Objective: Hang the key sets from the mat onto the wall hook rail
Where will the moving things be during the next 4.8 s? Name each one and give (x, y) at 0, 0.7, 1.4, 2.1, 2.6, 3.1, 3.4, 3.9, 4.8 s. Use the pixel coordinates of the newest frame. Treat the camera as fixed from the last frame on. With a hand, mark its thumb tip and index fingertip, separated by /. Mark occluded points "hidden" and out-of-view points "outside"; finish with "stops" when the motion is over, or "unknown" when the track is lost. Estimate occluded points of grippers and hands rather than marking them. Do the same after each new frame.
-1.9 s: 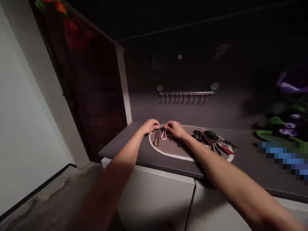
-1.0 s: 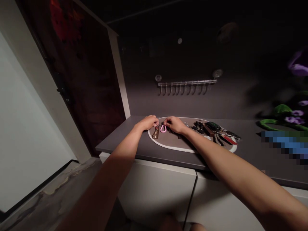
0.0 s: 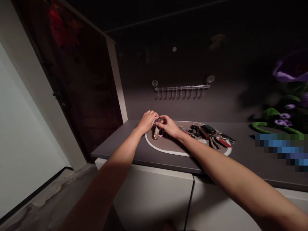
key set with brass fob: (156, 130) (157, 123) (159, 119) (158, 101) (158, 103) stops
key set with pink loop: (161, 133) (161, 133) (161, 133) (161, 133) (161, 133) (161, 133) (161, 133) (160, 132) (162, 126)
left hand: (157, 117)/(158, 119) (154, 114)/(156, 117) (156, 112)/(157, 112) (148, 112)/(151, 114) (149, 113)/(151, 114) (153, 115)/(156, 116) (161, 118)/(162, 119) (164, 126)/(165, 128) (160, 121)/(162, 123)
right hand: (157, 124)/(158, 118) (163, 119)/(161, 120) (160, 114)/(161, 116) (160, 96)/(159, 97) (160, 99)/(158, 100) unknown

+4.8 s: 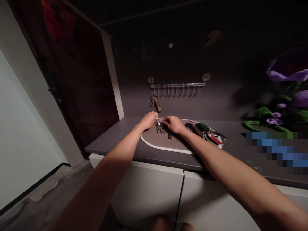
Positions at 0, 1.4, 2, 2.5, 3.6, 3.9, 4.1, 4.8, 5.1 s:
key set with pink loop: (157, 123) (160, 119) (158, 103) (154, 101) (155, 104) stops
left hand: (154, 118)/(157, 120) (157, 108)/(157, 110) (149, 110)/(152, 111) (149, 110)/(152, 111) (161, 119)/(162, 119) (163, 124)/(165, 124) (162, 125)/(165, 126) (160, 124)/(162, 126) (164, 120)/(165, 121)
right hand: (164, 122)/(162, 122) (166, 110)/(166, 111) (164, 94)/(164, 96) (161, 93)/(160, 94) (169, 110)/(168, 111) (173, 122)/(172, 122) (172, 125)/(170, 126) (171, 126)/(170, 126) (170, 122)/(169, 123)

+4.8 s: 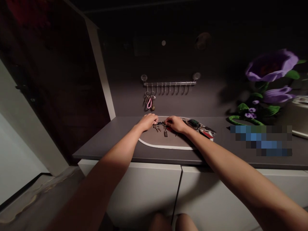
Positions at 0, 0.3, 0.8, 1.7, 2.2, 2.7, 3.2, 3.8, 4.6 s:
silver key set: (157, 127) (160, 125) (160, 121) (157, 93) (156, 98) stops
left hand: (155, 123)/(157, 124) (159, 119)/(160, 119) (161, 116)/(160, 116) (153, 113)/(155, 113) (153, 114)/(155, 114) (158, 119)/(160, 118) (159, 119)/(162, 119) (163, 121)/(164, 122) (162, 121)/(164, 121)
right hand: (166, 124)/(164, 124) (165, 120)/(164, 121) (163, 117)/(163, 118) (161, 89)/(159, 91) (159, 92)/(157, 93) (162, 100)/(162, 99) (170, 120)/(169, 119) (171, 122)/(168, 122) (173, 120)/(171, 120)

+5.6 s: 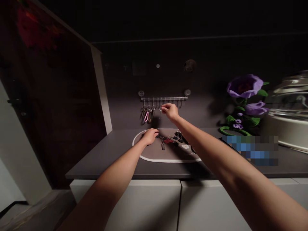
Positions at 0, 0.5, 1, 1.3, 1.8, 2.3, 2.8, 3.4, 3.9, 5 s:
small key on ring: (161, 110) (159, 104) (159, 105) (159, 108) (157, 112) stops
black-headed key set: hidden hidden hidden hidden hidden hidden (179, 136) (177, 136) (172, 135) (166, 113)
left hand: (158, 133)/(160, 132) (158, 133)/(159, 133) (158, 133)/(160, 133) (158, 133)/(160, 133) (158, 133)/(159, 132) (162, 134)/(164, 132) (168, 134)/(169, 133) (170, 134)/(170, 133) (169, 131)/(170, 133) (160, 126)/(162, 129)
right hand: (161, 108)/(161, 107) (160, 102)/(158, 101) (160, 104)/(159, 103) (162, 106)/(160, 105) (161, 112)/(161, 110) (173, 130)/(173, 131) (180, 138)/(180, 138) (176, 132)/(175, 133) (173, 130)/(172, 131) (168, 109)/(168, 110)

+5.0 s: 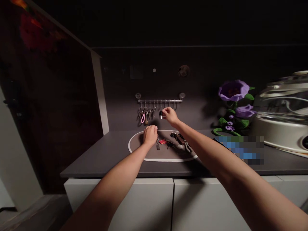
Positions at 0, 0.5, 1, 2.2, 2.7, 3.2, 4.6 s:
black-headed key set: (169, 144) hidden hidden (169, 144) (168, 144) (170, 143) (163, 111)
right hand: (163, 110)/(163, 111) (158, 106)/(157, 108) (159, 109)/(158, 110) (171, 141)/(171, 143) (170, 143)/(169, 143) (171, 138)/(170, 140) (165, 108)/(164, 109)

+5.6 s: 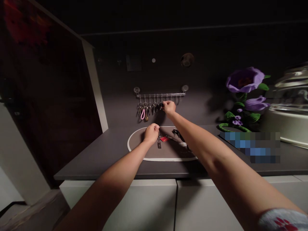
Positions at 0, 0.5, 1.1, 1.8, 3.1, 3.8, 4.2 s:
key set with dark rectangular tag: (159, 141) (159, 140) (158, 139) (158, 140) (161, 134) (168, 122) hidden
right hand: (163, 102)/(162, 103) (165, 104)/(163, 104) (166, 120)/(165, 121) (163, 132)/(162, 134) (163, 124)/(164, 125) (170, 114)/(171, 115) unknown

